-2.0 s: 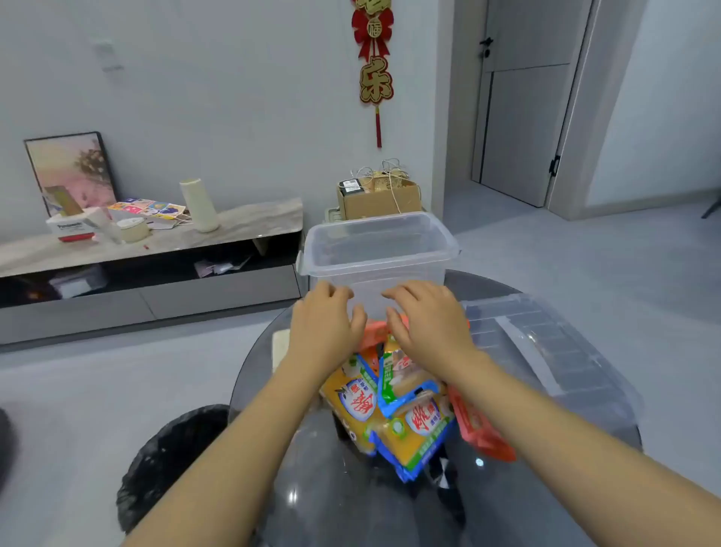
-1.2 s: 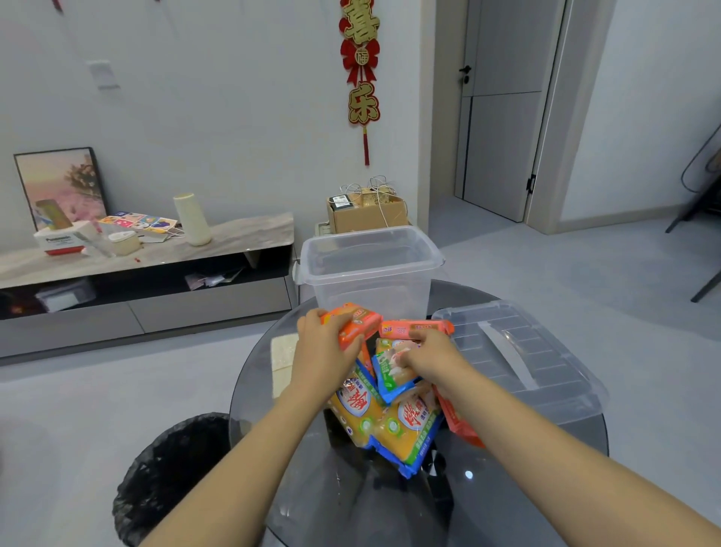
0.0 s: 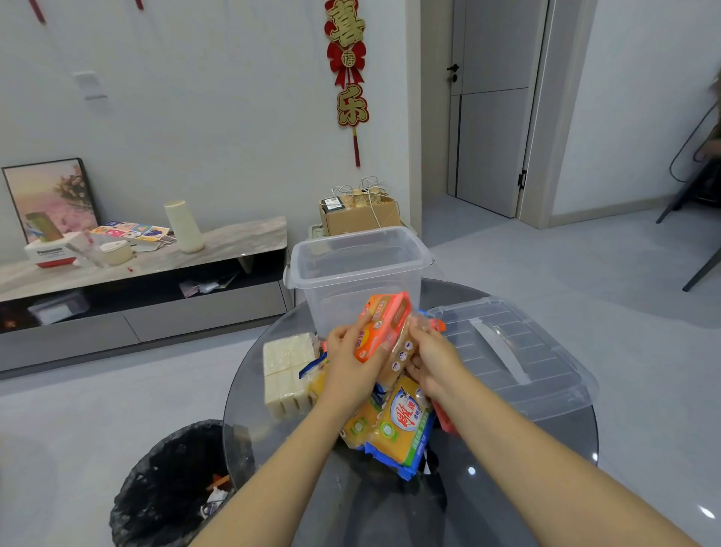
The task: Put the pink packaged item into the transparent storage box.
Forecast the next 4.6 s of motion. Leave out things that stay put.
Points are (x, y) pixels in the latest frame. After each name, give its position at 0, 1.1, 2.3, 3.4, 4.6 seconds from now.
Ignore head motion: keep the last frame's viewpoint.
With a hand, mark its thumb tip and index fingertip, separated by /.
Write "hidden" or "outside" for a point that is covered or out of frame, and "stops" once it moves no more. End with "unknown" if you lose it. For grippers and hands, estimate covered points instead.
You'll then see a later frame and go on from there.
pink-orange soap pack: (382, 324) (378, 225) (396, 286) stops
blue and yellow soap pack: (400, 353) (386, 261) (400, 314) stops
pink-orange soap pack: (434, 325) (434, 325) (434, 325) (411, 327) (383, 337)
pink-orange soap pack: (444, 415) (444, 415) (444, 415) (444, 415) (441, 401)
left hand: (388, 338)/(369, 307) (378, 222)/(379, 228) (389, 251)/(382, 277) (390, 319)/(388, 316) (384, 327)/(366, 319)
right hand: (408, 319)/(398, 323) (381, 218)/(382, 223) (385, 251)/(381, 255) (413, 330)/(414, 314) (427, 393)/(438, 363)

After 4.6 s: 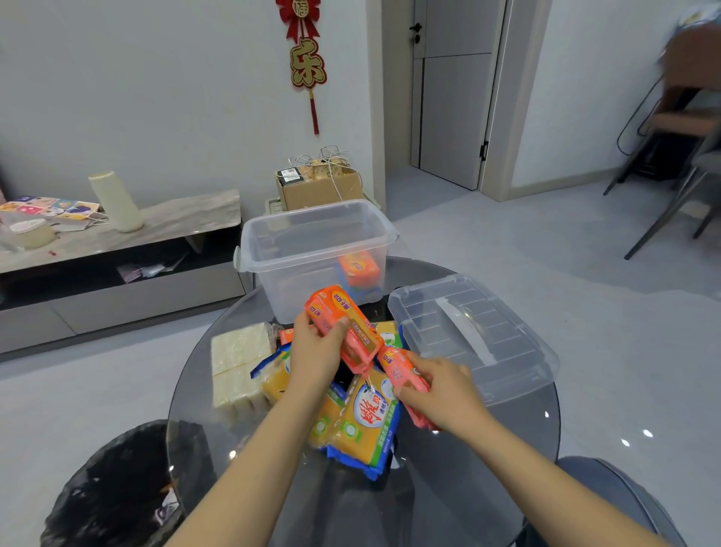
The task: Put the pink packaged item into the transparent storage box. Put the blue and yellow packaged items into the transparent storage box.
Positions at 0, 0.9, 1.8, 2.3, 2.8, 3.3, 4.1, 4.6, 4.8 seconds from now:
pink-orange soap pack: (345, 326) (352, 329) (329, 236) (358, 255) stops
pink-orange soap pack: (408, 383) (385, 318) (331, 210) (355, 243) (360, 243) (359, 232) stops
blue and yellow soap pack: (304, 397) (304, 397) (304, 397) (304, 397) (304, 397) (304, 397) (319, 390) (324, 378) (324, 366)
blue and yellow soap pack: (367, 421) (367, 421) (367, 421) (367, 421) (367, 421) (367, 421) (367, 430) (353, 396) (351, 395)
left hand: (346, 315)/(327, 306) (350, 307)/(352, 294) (323, 195)/(328, 201) (340, 233)/(346, 236) (347, 228)/(345, 236) (327, 291)/(339, 279) (327, 370)/(308, 328) (321, 328)/(338, 324) (335, 376)/(324, 320)
right hand: (394, 383)/(405, 348) (371, 312)/(386, 279) (337, 198)/(334, 209) unknown

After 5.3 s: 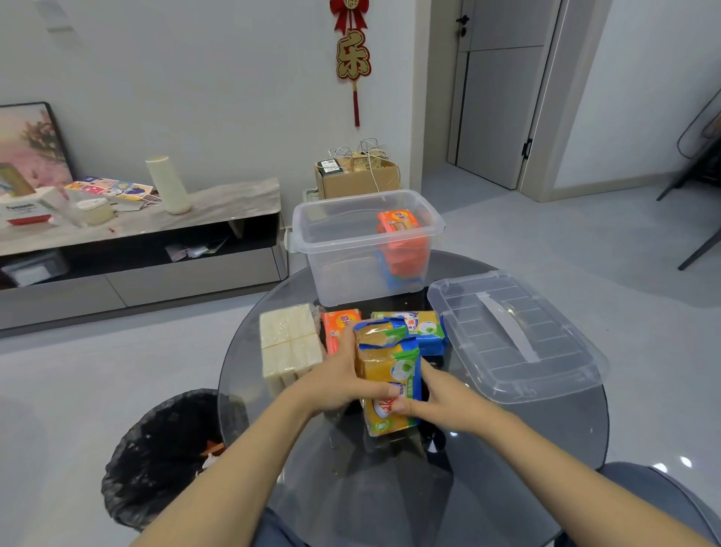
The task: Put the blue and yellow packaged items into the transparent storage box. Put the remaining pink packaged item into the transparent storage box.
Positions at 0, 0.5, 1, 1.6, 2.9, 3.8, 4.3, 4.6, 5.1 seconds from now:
blue and yellow soap pack: (377, 338) (361, 328) (357, 321) (386, 371) (356, 274) (376, 279) stops
blue and yellow soap pack: (390, 386) (373, 335) (367, 327) (396, 358) (356, 256) (374, 263) stops
blue and yellow soap pack: (413, 330) (413, 330) (421, 317) (413, 321) (355, 232) (371, 232) stops
pink-orange soap pack: (341, 327) (341, 327) (341, 327) (341, 327) (341, 327) (341, 327) (341, 327) (341, 327) (344, 344)
left hand: (398, 389)/(378, 327) (373, 313)/(364, 305) (365, 305)/(359, 306) (390, 292)/(401, 304) (356, 229)/(360, 238) (371, 240)/(366, 245) (362, 228)/(368, 221) (341, 303)/(343, 287) (328, 334)/(278, 302)
right hand: (381, 403)/(383, 356) (403, 302)/(399, 291) (410, 319)/(423, 315) (394, 323)/(410, 302) (355, 228)/(348, 236) (399, 223)/(385, 228) (384, 237)/(371, 225) (363, 311)/(374, 302) (338, 335)/(353, 335)

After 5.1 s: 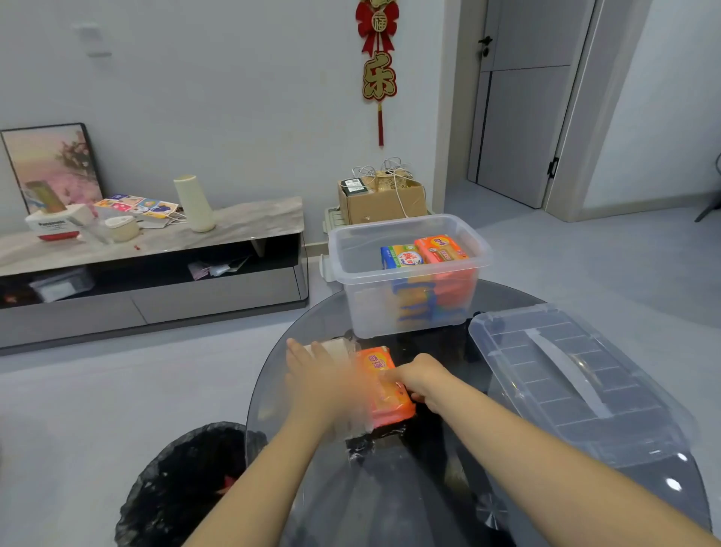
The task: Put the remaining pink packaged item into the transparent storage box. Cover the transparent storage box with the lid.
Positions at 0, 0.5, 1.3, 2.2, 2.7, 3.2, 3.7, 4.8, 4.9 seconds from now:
pink-orange soap pack: (383, 387) (403, 381) (411, 186) (379, 252) (374, 262) (387, 259) stops
cream-white soap bundle: (332, 383) (346, 390) (370, 222) (374, 298) (373, 302) (383, 310) stops
transparent box lid with handle: (575, 378) (575, 378) (575, 378) (575, 378) (575, 378) (575, 378) (575, 378) (570, 276) (524, 263)
left hand: (364, 374)/(310, 336) (378, 380)/(335, 357) (369, 193)/(381, 205) (374, 229)/(379, 245) (362, 263)/(372, 265) (401, 266)/(386, 273) (482, 330)/(480, 314) (476, 260)/(445, 222) (445, 251)/(432, 240)
right hand: (376, 376)/(392, 376) (403, 368)/(405, 351) (417, 171)/(401, 181) (378, 240)/(381, 252) (381, 249)/(376, 259) (419, 252)/(405, 251) (547, 343)/(544, 327) (519, 279)/(546, 255) (491, 265)/(515, 235)

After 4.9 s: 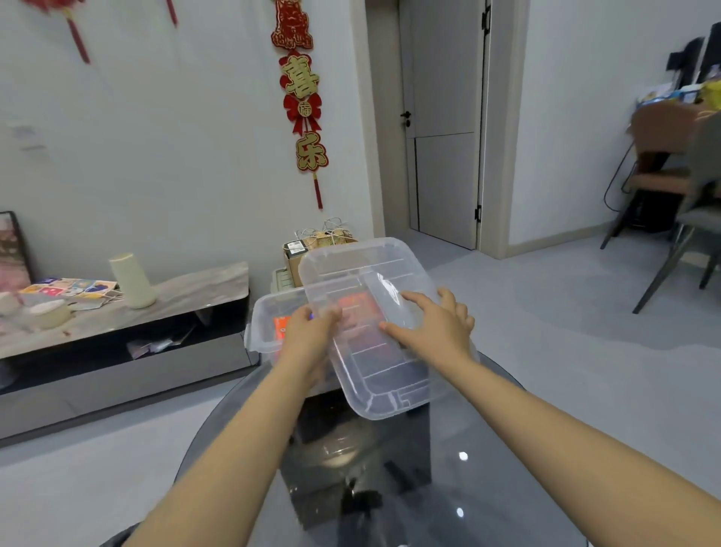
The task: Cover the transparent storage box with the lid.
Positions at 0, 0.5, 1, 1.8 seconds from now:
transparent box lid with handle: (381, 325) (311, 283) (329, 299) (325, 309)
left hand: (340, 314)/(333, 304) (288, 301)/(248, 307) (264, 321)/(252, 332) (268, 325)/(244, 322)
right hand: (379, 322)/(403, 292) (356, 299)/(374, 274) (379, 278)/(373, 266) (378, 294)/(387, 300)

